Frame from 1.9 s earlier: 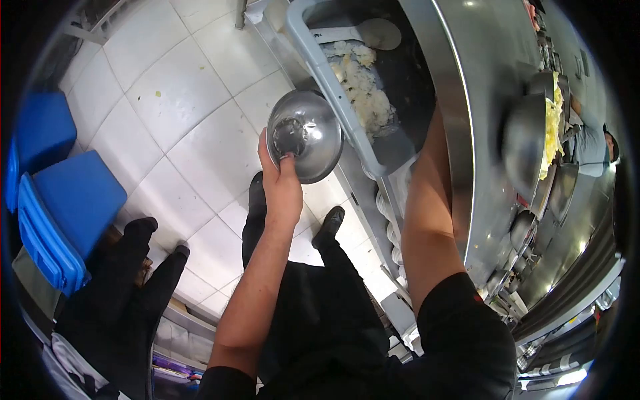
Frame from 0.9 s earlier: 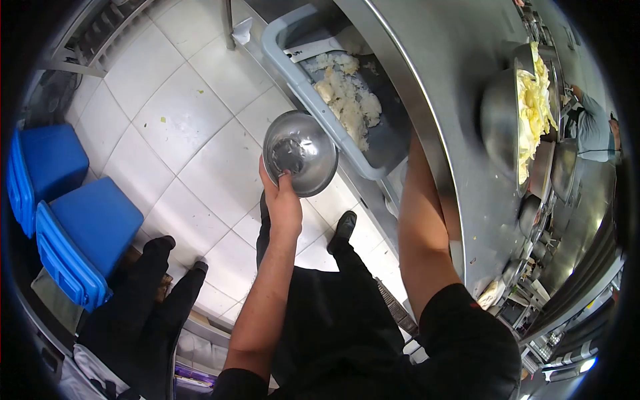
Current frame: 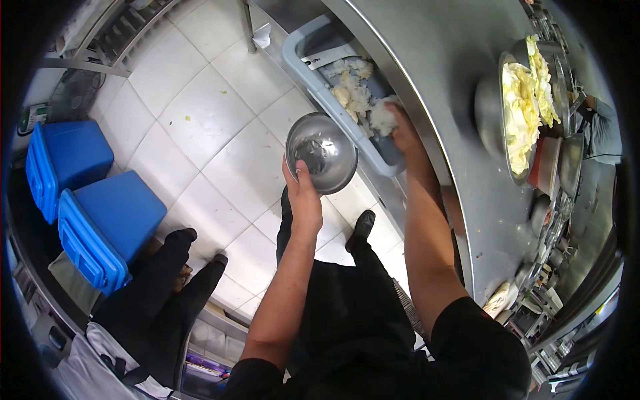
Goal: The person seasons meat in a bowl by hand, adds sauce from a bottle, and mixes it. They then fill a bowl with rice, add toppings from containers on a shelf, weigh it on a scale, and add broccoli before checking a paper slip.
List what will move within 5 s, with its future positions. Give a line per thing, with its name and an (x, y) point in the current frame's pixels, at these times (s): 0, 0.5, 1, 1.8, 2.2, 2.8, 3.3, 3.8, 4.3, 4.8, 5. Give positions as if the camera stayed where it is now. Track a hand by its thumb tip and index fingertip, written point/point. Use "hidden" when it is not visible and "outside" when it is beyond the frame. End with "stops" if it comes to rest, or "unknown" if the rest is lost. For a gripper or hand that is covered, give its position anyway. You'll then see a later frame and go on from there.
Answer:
steel bowl for rice: (321, 153) (302, 147) (314, 145) (317, 151) (300, 160) (318, 146) (320, 151) (321, 154) (368, 249) (466, 350) (491, 354)
large clump of white rice: (383, 117) (291, 148) (308, 143) (312, 150) (293, 160) (317, 148) (318, 153) (321, 157) (382, 256) (471, 360) (492, 362)
small handful of white rice: hidden (346, 83) (339, 83) (378, 115) (302, 151) hidden hidden hidden hidden hidden hidden
left hand: (300, 163)/(293, 153) (271, 159)/(286, 147) (284, 153)/(295, 143) (287, 161)/(298, 149) (266, 173)/(281, 160) (288, 147)/(298, 140) (290, 152)/(300, 146) (289, 154)/(303, 149) (349, 250)/(351, 235) (478, 349)/(470, 342) (497, 354)/(494, 348)
right hand: (384, 108)/(386, 101) (304, 153)/(306, 126) (331, 90)/(340, 73) (372, 94)/(369, 91) (293, 182)/(292, 148) (366, 128)/(383, 117) (348, 106)/(360, 91) (333, 84)/(342, 72) (366, 283)/(372, 256) (459, 381)/(467, 374) (447, 396)/(450, 394)

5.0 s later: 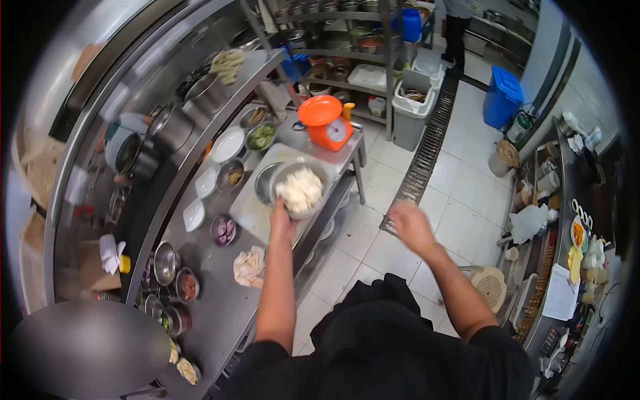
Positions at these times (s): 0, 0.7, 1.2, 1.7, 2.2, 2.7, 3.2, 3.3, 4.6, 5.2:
steel bowl for rice: (300, 189) (308, 111) (306, 115) (313, 87) (331, 62) (301, 66) (290, 45) (289, 41) (322, 57) (333, 39)
large clump of white rice: (299, 190) (309, 113) (307, 116) (315, 88) (331, 62) (301, 66) (290, 45) (289, 41) (322, 57) (333, 40)
handful of shredded cabbage: hidden hidden hidden hidden hidden hidden hidden hidden (338, 24) (361, 32)
left hand: (285, 196)/(293, 192) (299, 120)/(299, 122) (293, 116)/(292, 121) (313, 92)/(313, 95) (325, 68)/(326, 68) (297, 70)/(298, 71) (284, 50)/(286, 51) (282, 46)/(284, 46) (316, 61)/(318, 64) (329, 42)/(329, 46)
right hand: (398, 221)/(393, 216) (461, 184)/(463, 179) (426, 130)/(426, 127) (407, 81)/(401, 79) (308, 2)/(308, 2) (296, 4)/(301, 3) (298, 6)/(301, 6) (297, 5)/(301, 5) (332, 38)/(332, 39) (362, 33)/(364, 32)

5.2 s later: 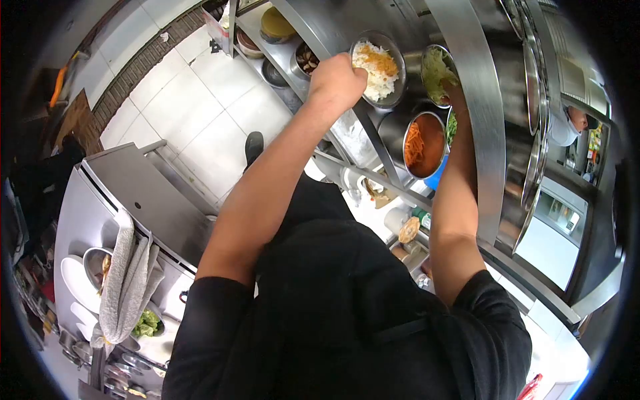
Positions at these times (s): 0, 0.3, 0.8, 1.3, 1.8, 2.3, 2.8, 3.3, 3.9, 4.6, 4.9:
steel bowl for rice: (377, 70) (389, 75) (394, 182) (399, 260) (419, 266) (432, 247) (391, 349) outside outside (116, 370) (116, 371)
steel bowl for broccoli: hidden hidden hidden hidden hidden (134, 378) (134, 378) (134, 378) (118, 365) outside outside
large clump of white rice: (375, 71) (386, 76) (384, 184) (398, 259) (418, 265) (431, 247) (390, 348) outside outside (116, 368) (117, 370)
handful of shredded cabbage: (440, 80) (431, 106) (394, 195) (394, 258) (421, 265) (437, 245) (396, 343) outside outside (114, 360) (118, 372)
handful of chopped green onions: hidden hidden hidden (496, 199) (488, 196) (481, 193) (405, 365) outside outside (112, 369) (112, 371)
left hand: (358, 70)/(347, 71) (368, 75)/(357, 76) (344, 182)/(341, 176) (364, 264)/(364, 256) (394, 256)/(392, 249) (414, 234)/(413, 228) (366, 335)/(366, 327) outside/(232, 397) (207, 398)/(204, 395) (118, 359)/(117, 354) (133, 370)/(131, 364)
right hand: (438, 76)/(442, 71) (454, 82)/(447, 76) (383, 170)/(372, 159) (437, 247)/(434, 244) (449, 113)/(450, 102) (472, 174)/(470, 168) (405, 325)/(396, 329) outside (109, 357)/(108, 349) (166, 399)/(165, 393) (220, 397)/(219, 393)

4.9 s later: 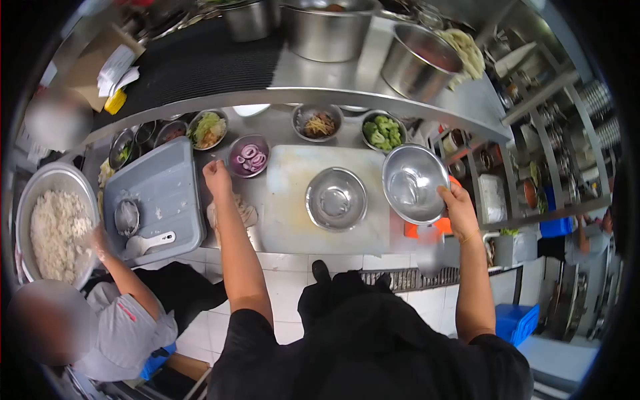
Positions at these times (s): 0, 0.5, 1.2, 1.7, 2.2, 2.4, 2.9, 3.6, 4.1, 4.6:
steel bowl for broccoli: (415, 184) (437, 257) (434, 242) (486, 272) (489, 265) (484, 268) (509, 280) (483, 273) (479, 275) (480, 277)
left hand: (218, 157)/(215, 161) (205, 140)/(208, 140) (348, 167)/(337, 146) unknown
right hand: (441, 186)/(435, 190) (457, 256)/(453, 258) (454, 244)/(448, 245) (494, 270)/(490, 268) (495, 270)/(492, 264) (492, 274)/(489, 268) (511, 284)/(509, 276) (490, 278)/(488, 274) stops

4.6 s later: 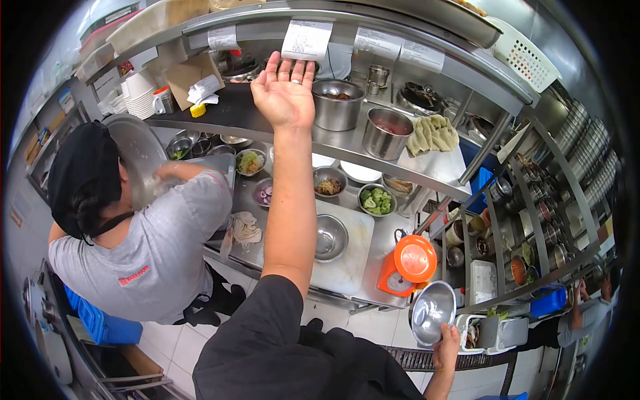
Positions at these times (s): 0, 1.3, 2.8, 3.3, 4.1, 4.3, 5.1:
steel bowl for broccoli: (433, 314) (485, 381) (569, 366) (581, 345) (583, 337) stops
left hand: (261, 72)/(279, 54) (491, 372)/(483, 365) (572, 361)/(570, 360) (583, 343)/(580, 342) (585, 335)/(582, 335) stops
right hand: (445, 324)/(442, 320) (487, 392)/(481, 391) (559, 380)/(558, 381) (582, 351)/(581, 351) (587, 335)/(589, 331) stops

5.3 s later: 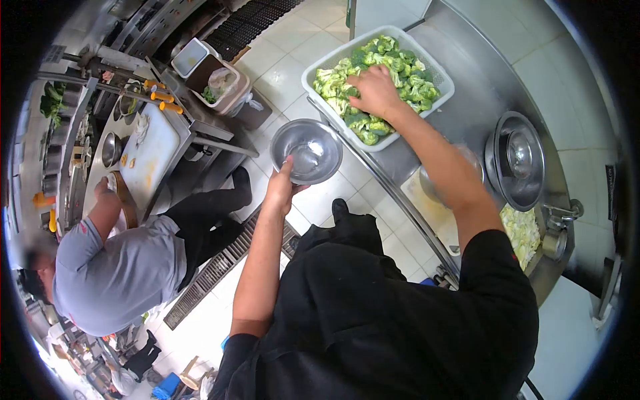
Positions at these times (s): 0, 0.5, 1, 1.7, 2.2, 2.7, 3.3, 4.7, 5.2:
steel bowl for broccoli: (306, 152) (280, 184) (271, 194) (300, 158) (296, 165) (301, 138) (288, 170) (187, 344) (180, 359)
handful of broccoli florets: (357, 84) (403, 71) (353, 76) (309, 117) (329, 74) (302, 108) (293, 172) (191, 349) (182, 365)
left hand: (289, 157)/(294, 160) (264, 191)/(275, 193) (256, 204)/(269, 205) (275, 160)/(292, 166) (270, 170)/(286, 174) (269, 147)/(291, 147) (262, 181)/(281, 176) (192, 355)/(193, 347) (182, 369)/(186, 361)
right hand: (354, 98)/(353, 82) (401, 57)/(395, 57) (357, 85)/(353, 69) (308, 116)/(314, 103) (319, 79)/(327, 70) (300, 110)/(296, 103) (371, 90)/(377, 79) (194, 355)/(186, 344) (182, 373)/(185, 366)

